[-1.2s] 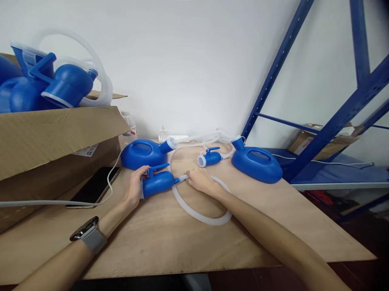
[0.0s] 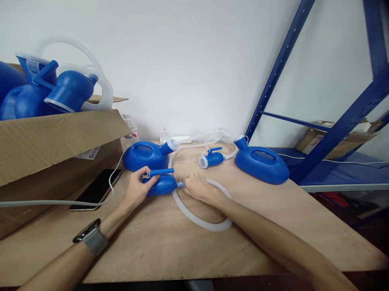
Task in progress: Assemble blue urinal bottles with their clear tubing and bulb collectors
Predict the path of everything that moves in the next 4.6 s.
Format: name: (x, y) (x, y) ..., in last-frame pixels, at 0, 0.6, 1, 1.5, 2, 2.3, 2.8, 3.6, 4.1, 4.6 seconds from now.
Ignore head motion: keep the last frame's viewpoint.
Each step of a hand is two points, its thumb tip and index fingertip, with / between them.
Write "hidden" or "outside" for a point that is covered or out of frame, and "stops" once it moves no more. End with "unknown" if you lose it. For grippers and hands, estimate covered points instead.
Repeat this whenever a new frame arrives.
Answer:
blue bulb collector with handle: (161, 184) (155, 179) (154, 176) (155, 177) (157, 177) (156, 178) (157, 178) (156, 179) (152, 173) (148, 169)
clear corrugated tubing: (193, 217) (191, 214) (188, 220) (188, 221) (187, 222) (187, 222) (187, 221) (188, 221) (186, 217) (182, 170)
left hand: (158, 173)/(149, 180) (153, 168)/(145, 175) (150, 167)/(143, 174) (152, 168)/(145, 175) (152, 169)/(147, 175) (152, 169)/(147, 174) (150, 172)/(148, 176) (147, 179)/(149, 178) (145, 166)/(141, 174) (138, 161)/(137, 164)
right hand: (186, 185)/(186, 185) (177, 182)/(187, 186) (178, 168)/(176, 181) (174, 172)/(182, 182) (178, 169)/(185, 182) (175, 172)/(184, 183) (176, 171)/(186, 182) (172, 177)/(181, 189) (169, 189)/(175, 194) (199, 173)/(181, 170)

